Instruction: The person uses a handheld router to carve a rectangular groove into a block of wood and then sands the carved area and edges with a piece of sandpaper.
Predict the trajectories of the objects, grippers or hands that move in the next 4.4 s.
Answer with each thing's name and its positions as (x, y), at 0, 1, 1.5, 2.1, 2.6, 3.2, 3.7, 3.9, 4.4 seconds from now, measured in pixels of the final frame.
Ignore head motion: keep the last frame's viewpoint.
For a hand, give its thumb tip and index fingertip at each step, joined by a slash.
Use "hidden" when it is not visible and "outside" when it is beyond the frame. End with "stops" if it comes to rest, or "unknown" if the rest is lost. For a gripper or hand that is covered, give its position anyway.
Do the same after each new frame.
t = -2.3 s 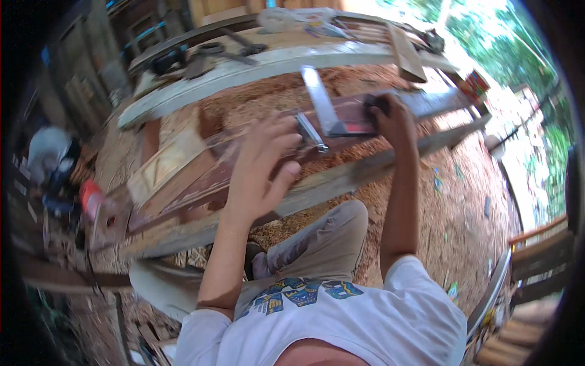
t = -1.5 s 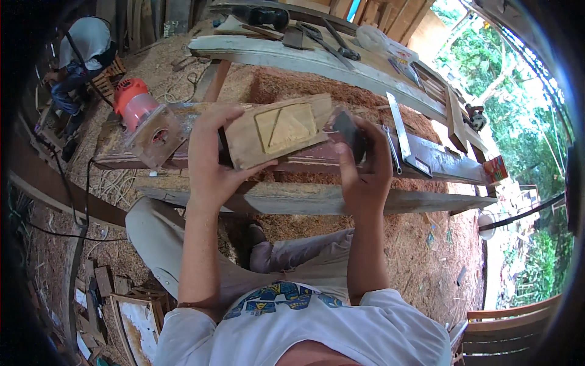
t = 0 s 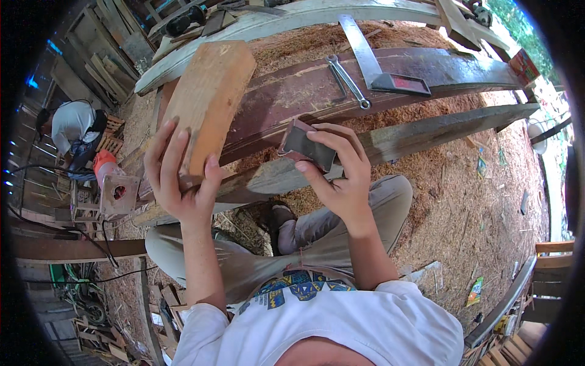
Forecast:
carved wooden block: (207, 105) (229, 116) (221, 115) (236, 114) (244, 112) stops
folded dark sandpaper: (308, 146) (313, 155) (315, 154) (326, 142) (295, 128) (302, 123) (294, 139) (298, 124) (294, 125)
left hand: (214, 149)/(188, 125) (217, 165)/(198, 133) (156, 129)/(159, 116) (236, 147)/(183, 111) (244, 146)/(204, 114) (246, 153)/(215, 122) (244, 149)/(215, 119) (245, 151)/(216, 121) (244, 151)/(217, 125)
right hand: (300, 159)/(314, 130) (307, 167)/(316, 139) (308, 167)/(316, 140) (322, 150)/(329, 128) (282, 134)/(290, 110) (297, 131)/(291, 97) (292, 136)/(283, 108) (285, 141)/(279, 113) (279, 146)/(270, 119)

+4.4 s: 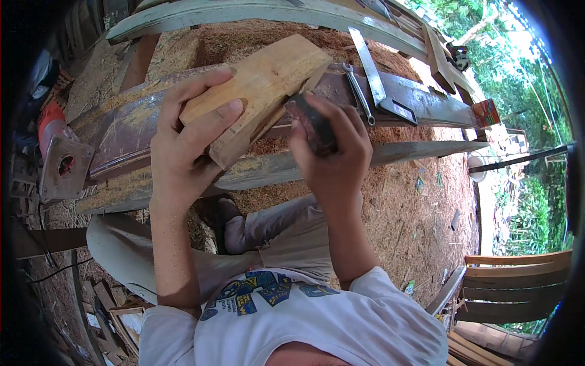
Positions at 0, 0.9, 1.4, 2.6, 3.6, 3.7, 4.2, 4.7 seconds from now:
carved wooden block: (259, 94) (259, 95) (262, 95) (260, 92) (254, 104) (259, 113) (265, 106) (264, 105)
folded dark sandpaper: (313, 124) (287, 149) (288, 149) (311, 127) (338, 141) (352, 140) (338, 89) (335, 83)
left hand: (246, 136)/(250, 99) (244, 136)/(250, 100) (246, 137)/(253, 99) (246, 136)/(248, 99) (252, 144)/(216, 89) (256, 154)/(203, 87) (256, 132)/(209, 71) (261, 136)/(220, 78)
right hand: (286, 141)/(291, 110) (283, 140)/(288, 108) (284, 146)/(288, 113) (295, 133)/(305, 100) (314, 137)/(340, 105) (331, 139)/(363, 104) (341, 104)/(336, 72) (329, 108)/(318, 75)

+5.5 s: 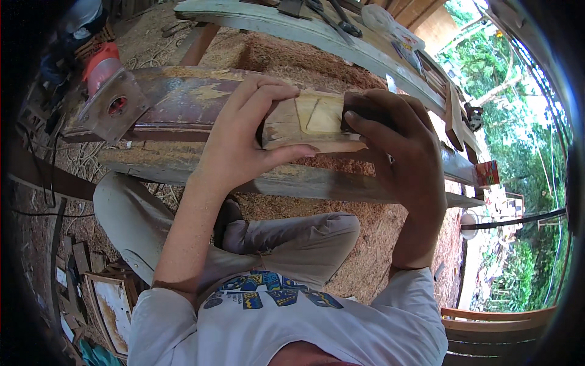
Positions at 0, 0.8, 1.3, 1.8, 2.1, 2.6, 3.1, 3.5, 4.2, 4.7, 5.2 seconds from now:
carved wooden block: (315, 121) (316, 119) (312, 118) (308, 118) (309, 117) (307, 117) (317, 115) (321, 114) (329, 118) (329, 118) (326, 114)
folded dark sandpaper: (364, 114) (360, 106) (339, 107) (338, 110) (338, 112) (339, 111) (376, 99) (382, 112) (351, 111) (350, 126) (354, 128)
left hand: (304, 149)/(294, 89) (300, 148)/(294, 88) (301, 148)/(293, 84) (301, 149)/(292, 84) (302, 145)/(295, 85) (299, 141)/(290, 82) (293, 137)/(280, 69) (311, 151)/(292, 81) (331, 176)/(307, 98) (328, 172)/(307, 99) unknown
right hand: (366, 130)/(350, 109) (360, 124)/(345, 103) (333, 118)/(333, 91) (335, 121)/(334, 95) (331, 121)/(331, 99) (329, 116)/(332, 97) (376, 92)/(376, 83) (371, 113)/(375, 90) (355, 119)/(356, 90) (349, 139)/(349, 107) (356, 140)/(352, 108)

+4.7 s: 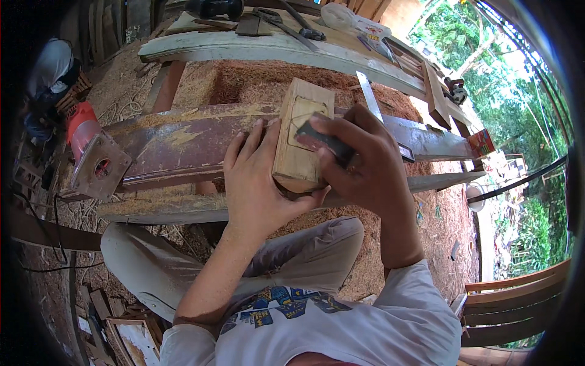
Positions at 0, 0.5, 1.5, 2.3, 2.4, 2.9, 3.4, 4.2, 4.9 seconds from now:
carved wooden block: (303, 135) (299, 132) (289, 126) (278, 129) (278, 130) (293, 130) stops
folded dark sandpaper: (324, 139) (327, 141) (370, 103) (340, 182) (335, 181) (319, 158) (319, 153) (319, 154) (306, 165)
right hand: (326, 153)/(319, 121) (332, 153)/(321, 122) (368, 115)/(372, 84) (325, 193)/(348, 172) (320, 193)/(343, 172) (304, 168)/(329, 148) (301, 162)/(324, 145) (298, 166)/(317, 148) (299, 163)/(317, 146)

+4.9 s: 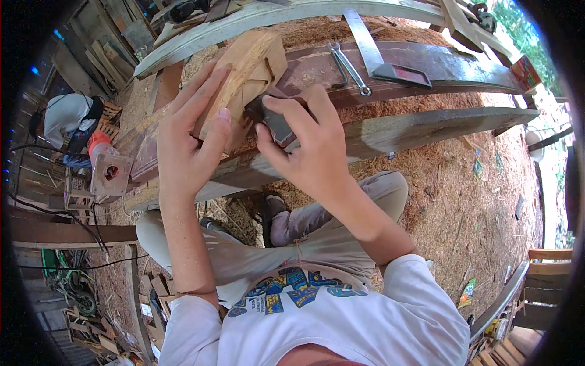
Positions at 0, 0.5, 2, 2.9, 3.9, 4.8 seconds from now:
carved wooden block: (239, 86) (223, 85) (238, 90) (247, 81) (252, 78) (253, 75)
folded dark sandpaper: (272, 116) (282, 85) (269, 49) (268, 61) (274, 76) (290, 15)
left hand: (222, 107)/(225, 63) (172, 88)/(183, 76) (245, 137)/(224, 51) (279, 133)/(223, 51) (295, 128)/(215, 58) (297, 121)/(225, 56)
right hand: (267, 117)/(276, 93) (282, 100)/(285, 72) (277, 60)/(263, 40) (263, 68)/(263, 52) (287, 76)/(264, 60) (275, 31)/(288, 21)

